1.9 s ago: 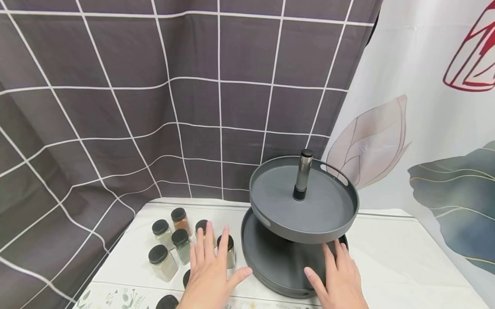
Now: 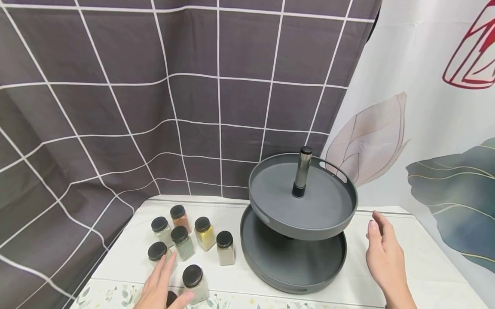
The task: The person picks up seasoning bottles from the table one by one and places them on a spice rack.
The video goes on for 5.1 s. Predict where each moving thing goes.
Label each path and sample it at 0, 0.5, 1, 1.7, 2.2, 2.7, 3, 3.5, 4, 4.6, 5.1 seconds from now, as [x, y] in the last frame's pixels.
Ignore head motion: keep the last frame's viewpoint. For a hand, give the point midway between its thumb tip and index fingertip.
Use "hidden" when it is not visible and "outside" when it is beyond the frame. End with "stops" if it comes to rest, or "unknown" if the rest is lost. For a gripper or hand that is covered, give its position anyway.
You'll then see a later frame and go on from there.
black-lidded jar of cream powder: [172, 300] [172, 300] [172, 300] [171, 307] [172, 299] [172, 289] [173, 283] [194, 247] [221, 193] [239, 169] [256, 168]
left hand: [185, 272] [178, 290] [176, 301] outside unknown
right hand: [380, 218] [379, 205] [370, 199] [360, 187] stops

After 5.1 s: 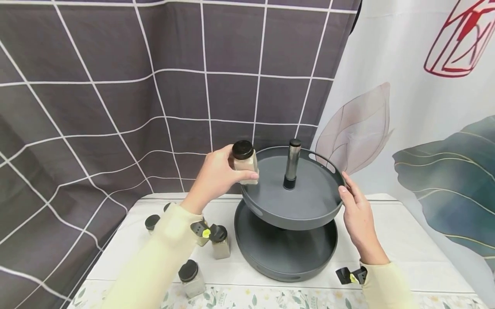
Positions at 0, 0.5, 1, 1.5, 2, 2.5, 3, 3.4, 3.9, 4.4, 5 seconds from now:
black-lidded jar of cream powder: [246, 162] [256, 166] stops
left hand: [255, 165] [266, 168] [266, 170] [257, 158] [209, 180] [178, 228] [170, 257] [185, 276] [195, 275] stops

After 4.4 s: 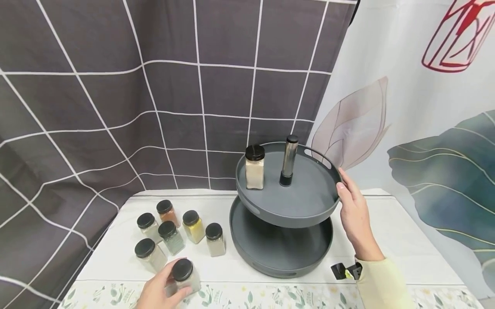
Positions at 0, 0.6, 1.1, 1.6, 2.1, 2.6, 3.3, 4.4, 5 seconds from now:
black-lidded jar of grey powder: [186, 276] [186, 275] [186, 271] [188, 252] [191, 226] [197, 200] [212, 174] [239, 170] [254, 174]
left hand: [190, 277] [190, 277] [190, 272] [192, 250] [193, 225] [197, 197] [212, 168] [243, 164] [259, 166]
right hand: [345, 175] [345, 174] [344, 174] [342, 177] [342, 182] [341, 184] [340, 188] [340, 192] [339, 195]

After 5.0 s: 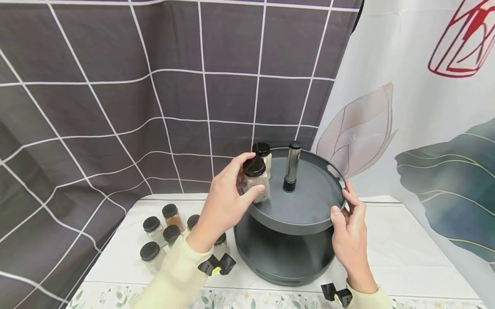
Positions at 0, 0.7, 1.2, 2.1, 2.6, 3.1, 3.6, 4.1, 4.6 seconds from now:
left hand: [262, 171] [261, 176] [261, 176] [221, 180] [182, 198] [156, 210] [144, 226] [155, 241] [161, 253]

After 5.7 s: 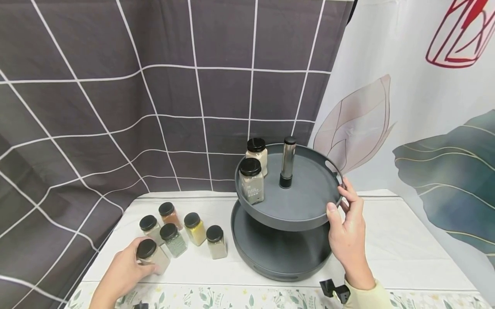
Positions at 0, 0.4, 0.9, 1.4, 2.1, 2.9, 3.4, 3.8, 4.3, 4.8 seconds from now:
black-lidded jar of beige powder: [152, 257] [149, 252] [144, 247] [146, 236] [165, 210] [196, 196] [211, 187] [224, 179] [240, 175] [250, 179]
left hand: [156, 256] [150, 249] [143, 245] [146, 234] [163, 204] [194, 191] [210, 181] [223, 173] [240, 169] [252, 171]

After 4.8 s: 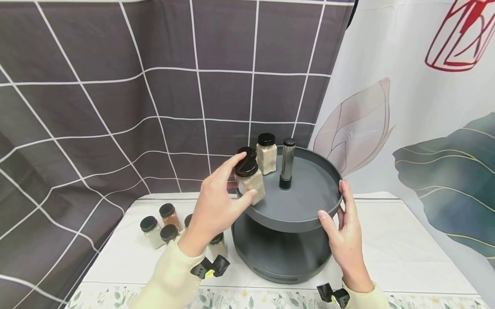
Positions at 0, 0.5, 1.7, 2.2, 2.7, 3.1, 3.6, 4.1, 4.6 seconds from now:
left hand: [252, 172] [257, 177] [257, 180] [230, 177] [188, 186] [164, 196] [157, 214] [161, 226] [166, 234]

